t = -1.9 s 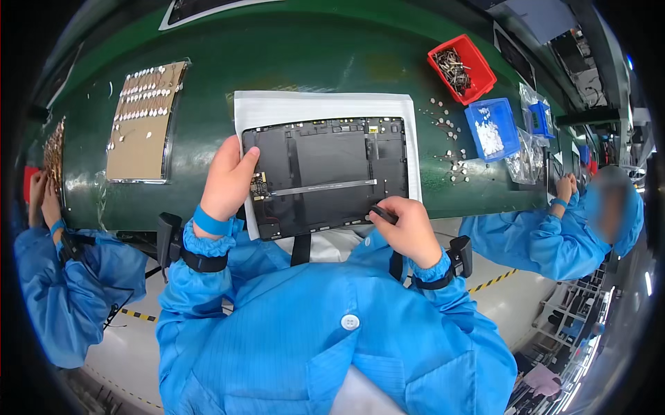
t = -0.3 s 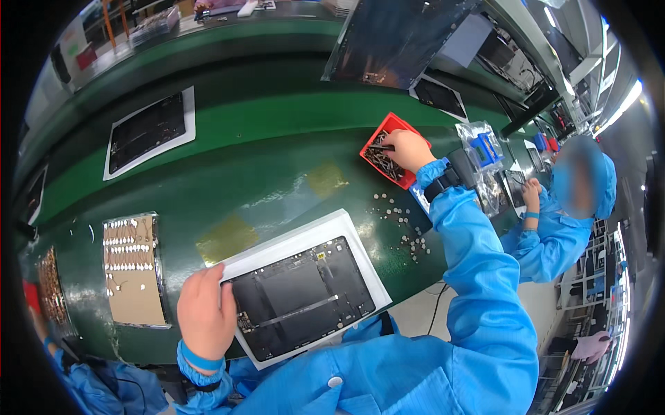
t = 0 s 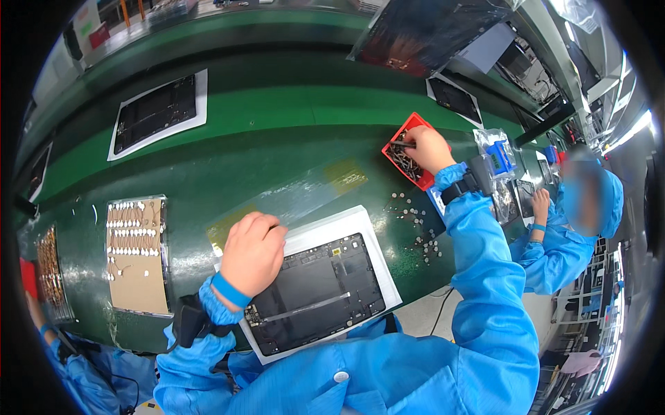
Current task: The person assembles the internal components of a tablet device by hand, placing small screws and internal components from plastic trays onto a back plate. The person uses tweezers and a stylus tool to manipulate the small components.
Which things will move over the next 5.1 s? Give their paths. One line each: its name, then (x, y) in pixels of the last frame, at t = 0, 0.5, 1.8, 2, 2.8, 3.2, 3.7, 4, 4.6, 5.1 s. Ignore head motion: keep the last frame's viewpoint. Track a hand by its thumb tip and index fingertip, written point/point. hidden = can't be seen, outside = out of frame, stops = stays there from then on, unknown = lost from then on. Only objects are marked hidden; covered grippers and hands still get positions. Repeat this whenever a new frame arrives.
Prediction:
black tweezers: (403, 144) (417, 209) (331, 199) (313, 205) (311, 210) (311, 211) (317, 206) (369, 238) (360, 247) (358, 247)
left hand: (276, 245)/(283, 231) (281, 244)/(288, 234) (254, 241)/(261, 222) (256, 243)/(264, 225) (258, 243)/(264, 226) (257, 243)/(264, 226) (258, 243)/(265, 226) (267, 249)/(276, 232) (291, 265)/(307, 253) (295, 267)/(312, 255)
right hand: (409, 151)/(408, 142) (394, 214)/(401, 213) (309, 199)/(313, 198) (286, 214)/(293, 204) (287, 216)/(298, 210) (288, 216)/(297, 209) (295, 213)/(305, 207) (347, 237)/(358, 233) (340, 247)/(347, 245) (337, 247)/(345, 244)

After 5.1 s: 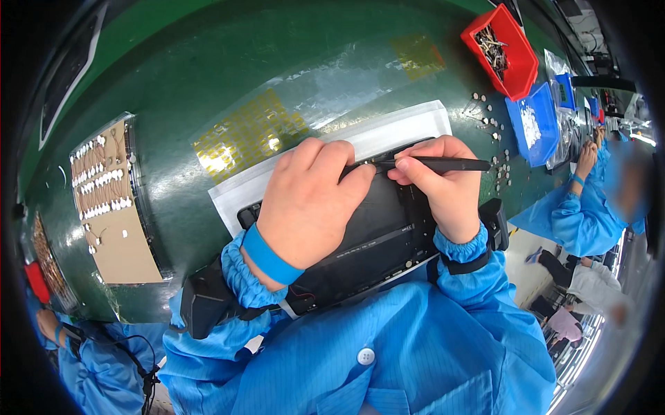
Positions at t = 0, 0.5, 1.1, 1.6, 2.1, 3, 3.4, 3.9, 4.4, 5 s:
black tweezers: (432, 164) (435, 163) (433, 164) (423, 158) (434, 160) (495, 203) (498, 202) (497, 203) (504, 206) (523, 217)
black tablet back plate: (348, 230) (348, 230) (348, 230) (334, 223) (324, 224) outside outside stops
white foam sheet: (343, 213) (343, 213) (343, 213) (330, 207) (318, 201) outside outside stops
left hand: (339, 189)/(365, 172) (337, 187)/(363, 167) (221, 200)/(219, 178) (212, 199)/(209, 184) (231, 229)/(199, 196) outside outside outside outside unknown
right hand: (402, 160)/(412, 157) (399, 160)/(410, 155) (394, 160)/(405, 159) (391, 154)/(404, 155) (401, 152)/(411, 150) (495, 197)/(502, 187) (493, 195)/(503, 189) (495, 196)/(502, 193) (499, 204)/(506, 197) (513, 201)/(516, 199)

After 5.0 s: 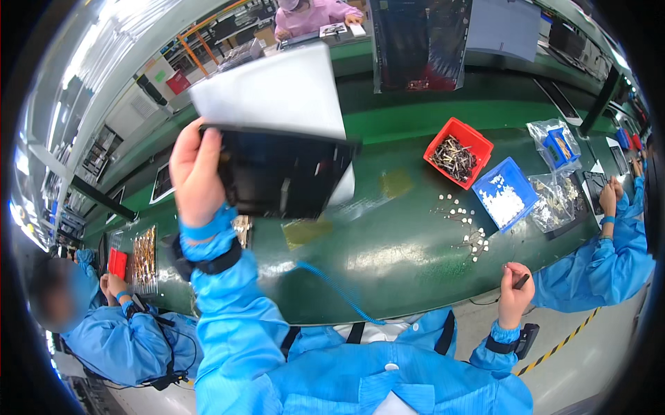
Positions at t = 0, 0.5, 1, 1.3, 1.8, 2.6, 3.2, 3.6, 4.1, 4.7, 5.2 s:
black tweezers: (521, 282) (507, 278) (396, 304) (395, 304) (472, 232) (479, 136) (445, 246) (429, 259) (418, 217) (417, 223) (412, 218)
black tablet back plate: (279, 172) (352, 283) (355, 284) (359, 281) (364, 285) (362, 280) (347, 282) (347, 282) (360, 287) stops
white foam sheet: (275, 112) (379, 289) (378, 280) (376, 289) stops
small black flex cable: hidden hidden hidden hidden hidden hidden (409, 254) (387, 252) (345, 241) hidden hidden
left hand: (209, 130)/(217, 114) (389, 227)/(387, 228) (399, 232)/(390, 224) (399, 226)/(395, 222) (388, 230)/(389, 229) (392, 233)/(393, 229) (390, 256)/(396, 248) (379, 256)/(378, 250) (340, 247)/(341, 239) (332, 253)/(334, 246) (371, 260)/(380, 248)
right hand: (506, 270)/(509, 268) (483, 272)/(486, 269) (390, 311)/(395, 306) (392, 310)/(401, 304) (461, 237)/(461, 227) (467, 143)/(469, 141) (414, 259)/(415, 239) (398, 259)/(400, 234) (403, 229)/(408, 229) (409, 231)/(415, 230) (406, 230)/(413, 227)

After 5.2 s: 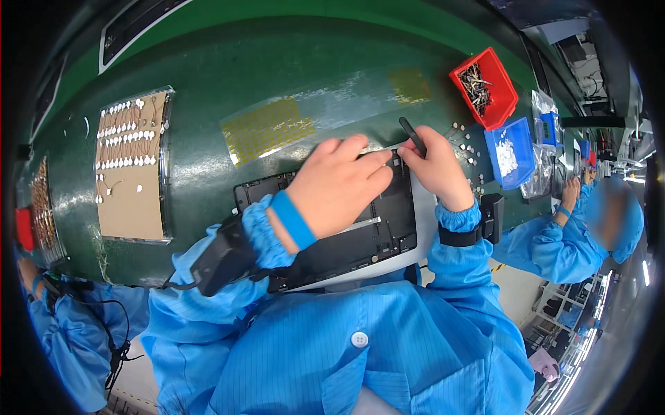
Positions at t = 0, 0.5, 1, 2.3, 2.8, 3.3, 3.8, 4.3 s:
black tweezers: (412, 137) (435, 126) (364, 123) (366, 128) (374, 124) (407, 170) (402, 173) (400, 175)
left hand: (363, 188)/(381, 174) (312, 170)/(328, 143) (294, 171)/(303, 140) unknown
right hand: (403, 150)/(411, 148) (405, 114)/(403, 116) (330, 128)/(343, 121) (333, 130)/(346, 124) (340, 128)/(353, 122) (381, 168)/(390, 164) (372, 171)/(382, 167) (370, 170)/(379, 167)

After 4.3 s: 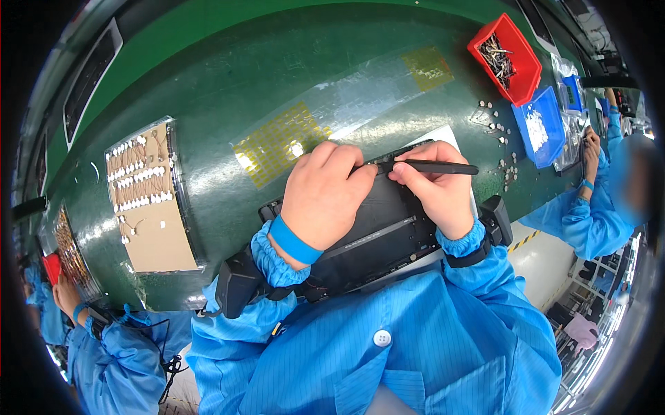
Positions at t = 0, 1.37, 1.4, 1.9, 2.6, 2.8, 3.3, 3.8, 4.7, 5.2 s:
black tweezers: (430, 167) (481, 174) (481, 174) (450, 192) (492, 226) (481, 231) (475, 233) (476, 236) (497, 205) (500, 204)
black tablet back plate: (353, 223) (381, 225) (381, 226) (391, 232) (309, 140) (260, 5) outside outside stops
white foam sheet: (372, 218) (400, 215) (400, 216) (390, 218) (344, 132) (287, 10) outside outside stops
left hand: (350, 184)/(371, 171) (332, 187)/(340, 180) (333, 190)/(337, 182) (335, 190)/(320, 185) (232, 67)/(233, 66) outside outside outside (160, 192)/(156, 187) (138, 199)/(129, 203)
right hand: (398, 166)/(407, 161) (477, 172)/(476, 164) (472, 175)/(472, 167) (447, 195)/(454, 187) (481, 207)/(488, 204) (472, 211)/(478, 210) (467, 217)/(474, 212) (467, 218)/(473, 215) (486, 197)/(486, 195) (488, 192)/(488, 191)

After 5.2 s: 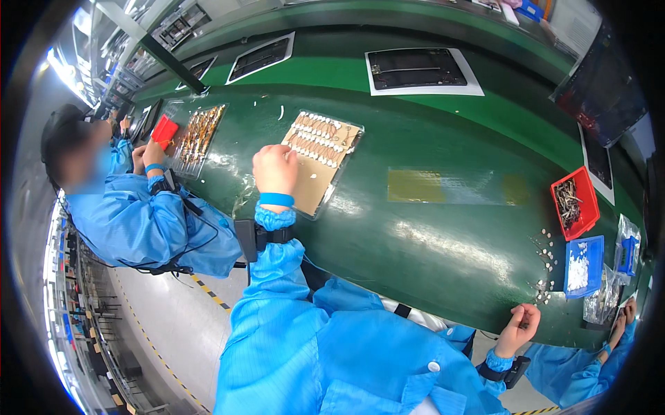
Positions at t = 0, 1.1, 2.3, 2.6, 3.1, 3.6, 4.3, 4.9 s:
black tweezers: (525, 322) (525, 323) (532, 366) (541, 343) (526, 273) (530, 270) (526, 266) (556, 287)
white coin motor with wires: hidden (282, 155) (531, 283) (530, 263) (530, 262) hidden hidden (537, 268)
left hand: (299, 154)/(291, 151) (277, 159)/(273, 159) (521, 284)/(524, 283) (520, 263)/(526, 257) (512, 270)/(524, 265) (513, 273)/(524, 269) (514, 278)/(518, 275) (517, 278)/(524, 275)
right hand: (521, 308)/(522, 307) (522, 309)/(522, 308) (535, 345)/(540, 343) (541, 324)/(545, 322) (527, 279)/(533, 273) (531, 273)/(536, 267) (526, 270)/(533, 268) (556, 286)/(561, 278)

